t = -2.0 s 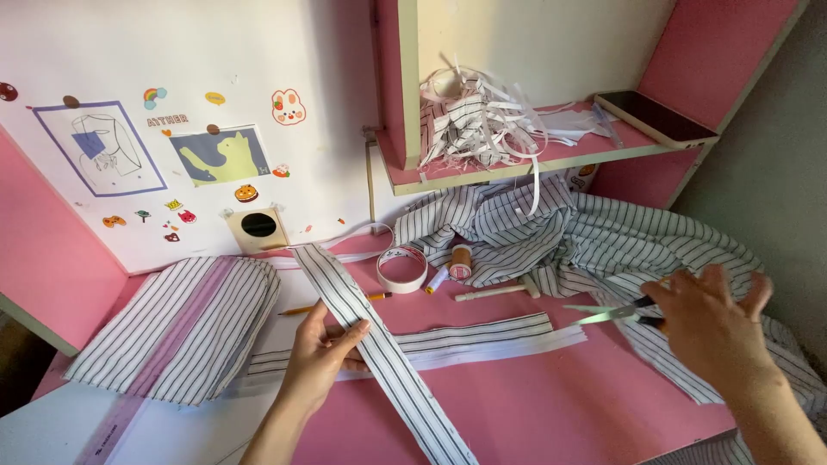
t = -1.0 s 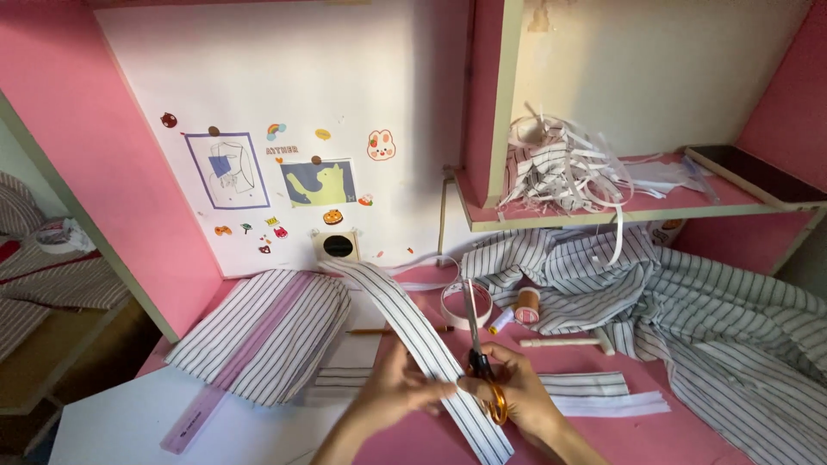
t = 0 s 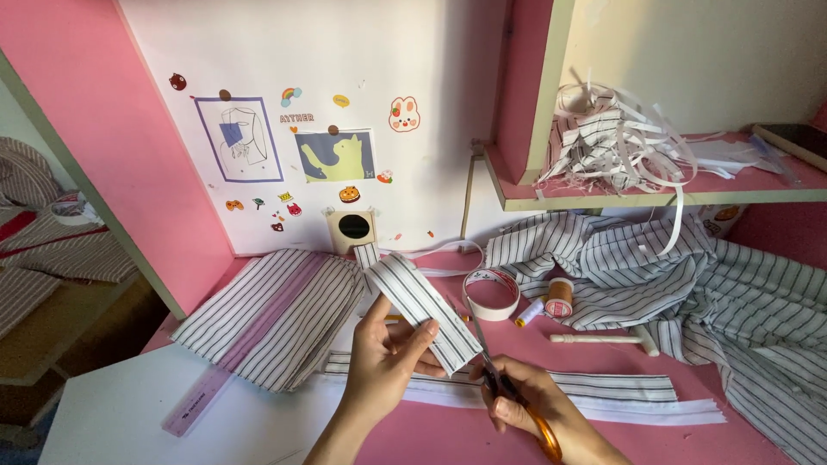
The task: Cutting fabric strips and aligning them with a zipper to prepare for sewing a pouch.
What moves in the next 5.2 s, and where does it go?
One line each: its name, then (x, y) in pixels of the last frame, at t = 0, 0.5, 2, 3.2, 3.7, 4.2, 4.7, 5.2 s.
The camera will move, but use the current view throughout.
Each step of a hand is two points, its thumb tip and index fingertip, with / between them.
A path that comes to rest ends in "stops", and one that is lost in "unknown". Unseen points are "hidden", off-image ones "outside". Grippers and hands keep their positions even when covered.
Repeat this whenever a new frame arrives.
striped fabric strip: (416, 302) (420, 305) (421, 319) (435, 325) (427, 339) (442, 349) stops
orange-handled scissors: (496, 380) (497, 388) (499, 397) (507, 407) (516, 425) (508, 413) (502, 405) (499, 401)
left hand: (437, 327)/(417, 321) (444, 336)/(431, 318) (441, 328)/(427, 316) (455, 344)/(442, 319) (422, 314)/(400, 323) (445, 334)/(441, 329) (449, 336)/(430, 339) (447, 335)/(422, 339)
right hand: (494, 406)/(486, 402) (474, 410)/(465, 387) (473, 413)/(479, 406) (486, 414)/(469, 392) (476, 425)/(464, 404) (471, 422)/(464, 394) (490, 428)/(467, 392) (486, 423)/(464, 384)

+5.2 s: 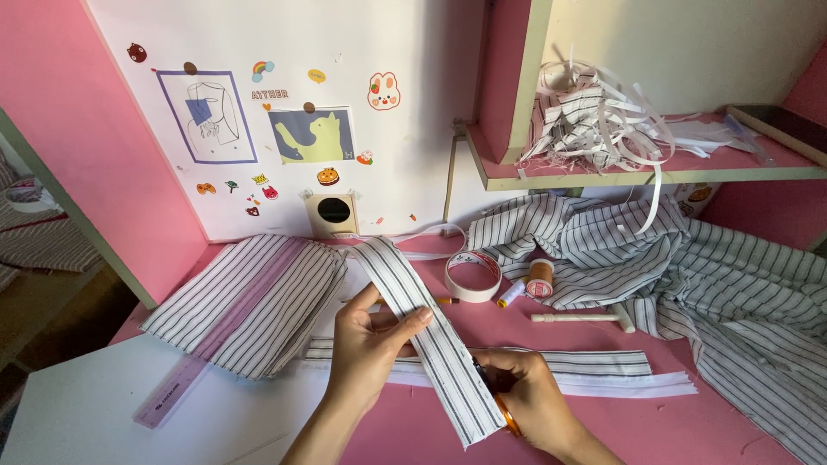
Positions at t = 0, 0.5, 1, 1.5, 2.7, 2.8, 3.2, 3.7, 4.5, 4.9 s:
striped fabric strip: (424, 329) (440, 336) (439, 337) (422, 358) (448, 352) (448, 353) (444, 352) (436, 357) (440, 338) (440, 340)
orange-handled scissors: (483, 378) (495, 391) (490, 384) (476, 372) (487, 383) (486, 382) (483, 377) (475, 370) (491, 396) (482, 367)
left hand: (430, 315)/(405, 320) (450, 329)/(434, 308) (450, 329)/(435, 308) (403, 289)/(420, 281) (445, 320)/(437, 297) (444, 322)/(433, 295) (441, 321)/(434, 300) (405, 294)/(369, 322) (432, 315)/(419, 284) (432, 315)/(407, 276)
right hand: (471, 401)/(448, 364) (456, 396)/(455, 381) (474, 405)/(454, 372) (455, 379)/(467, 391) (466, 397)/(448, 366) (468, 398)/(450, 366) (466, 396)/(450, 366) (459, 384)/(455, 375) (466, 400)/(454, 380) (483, 398)/(456, 370)

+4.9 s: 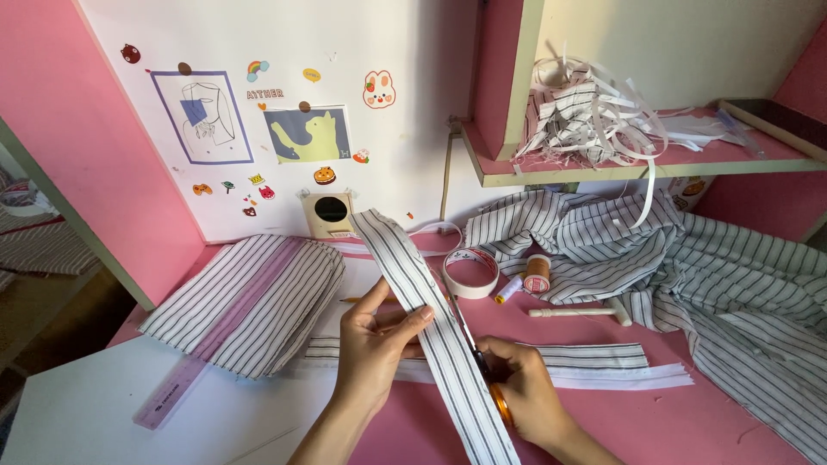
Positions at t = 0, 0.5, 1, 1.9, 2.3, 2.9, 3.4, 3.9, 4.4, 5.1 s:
orange-handled scissors: (481, 362) (494, 374) (493, 375) (484, 382) (484, 381) (481, 375) (475, 371) (491, 390) stops
left hand: (431, 311)/(406, 273) (456, 337)/(440, 281) (462, 341)/(452, 297) (422, 304)/(423, 296) (432, 315)/(433, 307) (431, 312)/(432, 297) (407, 296)/(407, 288) (431, 312)/(435, 301) (429, 312)/(432, 298) (429, 311)/(429, 295)
right hand: (482, 392)/(455, 365) (468, 374)/(455, 364) (460, 382)/(456, 362) (451, 393)/(450, 382) (470, 398)/(452, 375) (464, 394)/(448, 370) (465, 384)/(460, 386) (454, 387)/(455, 380) (463, 391)/(450, 374) (457, 397)/(450, 379)

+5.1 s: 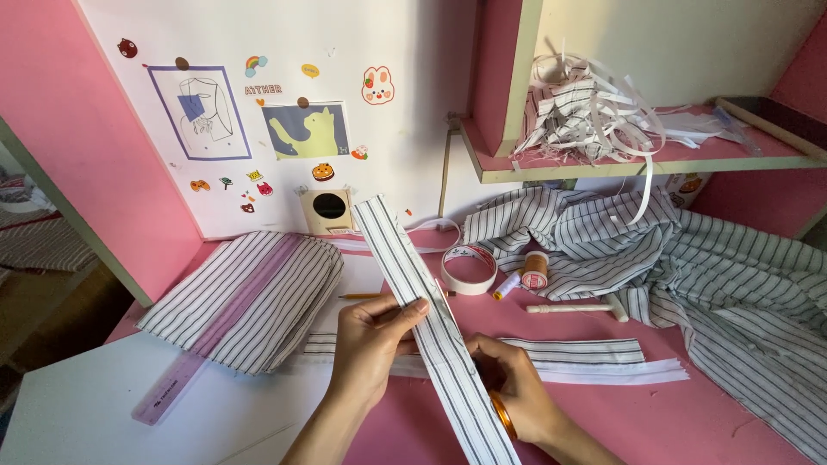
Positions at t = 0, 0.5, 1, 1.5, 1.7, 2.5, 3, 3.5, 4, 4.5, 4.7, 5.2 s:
striped fabric strip: (437, 336) (442, 336) (443, 335) (435, 337) (428, 343) (441, 351) (441, 351) (434, 357) (451, 365) stops
orange-handled scissors: (488, 387) (484, 374) (479, 365) (475, 367) (469, 366) (482, 383) (476, 372) stops
left hand: (427, 306)/(427, 290) (437, 313)/(441, 305) (435, 311)/(438, 300) (424, 296)/(428, 291) (412, 293)/(414, 291) (434, 309)/(434, 297) (431, 307)/(430, 299) (407, 291)/(410, 297) (432, 308)/(432, 296) (437, 312)/(436, 299) (435, 311)/(433, 296) (414, 296)/(419, 299)

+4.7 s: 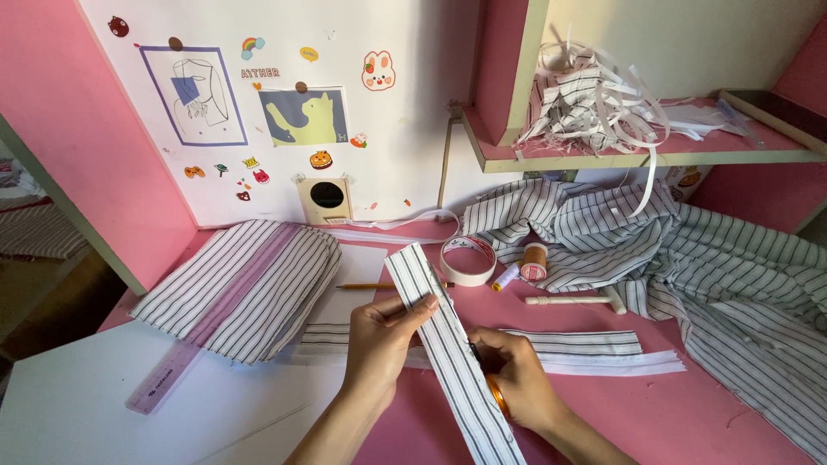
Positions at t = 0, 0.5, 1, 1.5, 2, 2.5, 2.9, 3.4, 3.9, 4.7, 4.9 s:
striped fabric strip: (452, 357) (448, 358) (458, 364) (450, 361) (406, 346) (327, 367) (333, 370) stops
orange-handled scissors: (478, 359) (474, 360) (483, 364) (476, 355) (499, 325) (474, 353) (503, 406) (535, 406) (581, 369) (592, 371) (594, 371)
thin fabric trimming: hidden hidden hidden hidden hidden (426, 305) (451, 371) (451, 386) (422, 381) hidden hidden
left hand: (437, 301)/(435, 286) (416, 286)/(421, 290) (440, 301)/(443, 300) (437, 301)/(442, 300) (385, 268)/(387, 272) (314, 249)/(278, 209) (482, 405)/(457, 339) (461, 394)/(459, 381) (401, 379)/(388, 383) (442, 374)/(462, 379) (446, 339)/(458, 346)
right hand: (462, 379)/(448, 359) (454, 381)/(445, 363) (454, 371)/(447, 353) (471, 371)/(453, 358) (472, 330)/(490, 344) (456, 377)/(478, 357) (524, 411)/(508, 378) (570, 408)/(558, 389) (604, 398)/(601, 355) stops

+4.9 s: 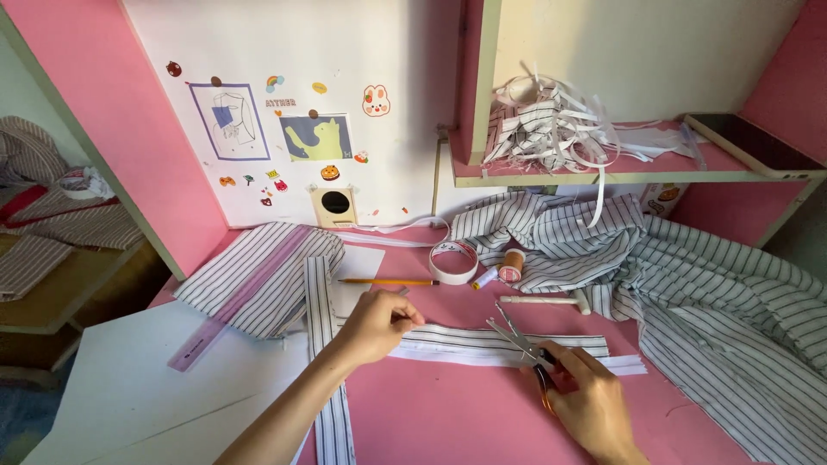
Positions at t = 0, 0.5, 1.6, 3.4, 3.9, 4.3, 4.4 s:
orange-handled scissors: (534, 353) (528, 353) hidden (579, 355) (598, 332) (611, 318) (613, 316)
left hand: (412, 319)/(420, 326) (401, 329)/(415, 338) (522, 60)/(553, 58) (574, 286)/(573, 297) (529, 88)/(546, 80) (514, 69)/(523, 67) (521, 85)/(526, 77)

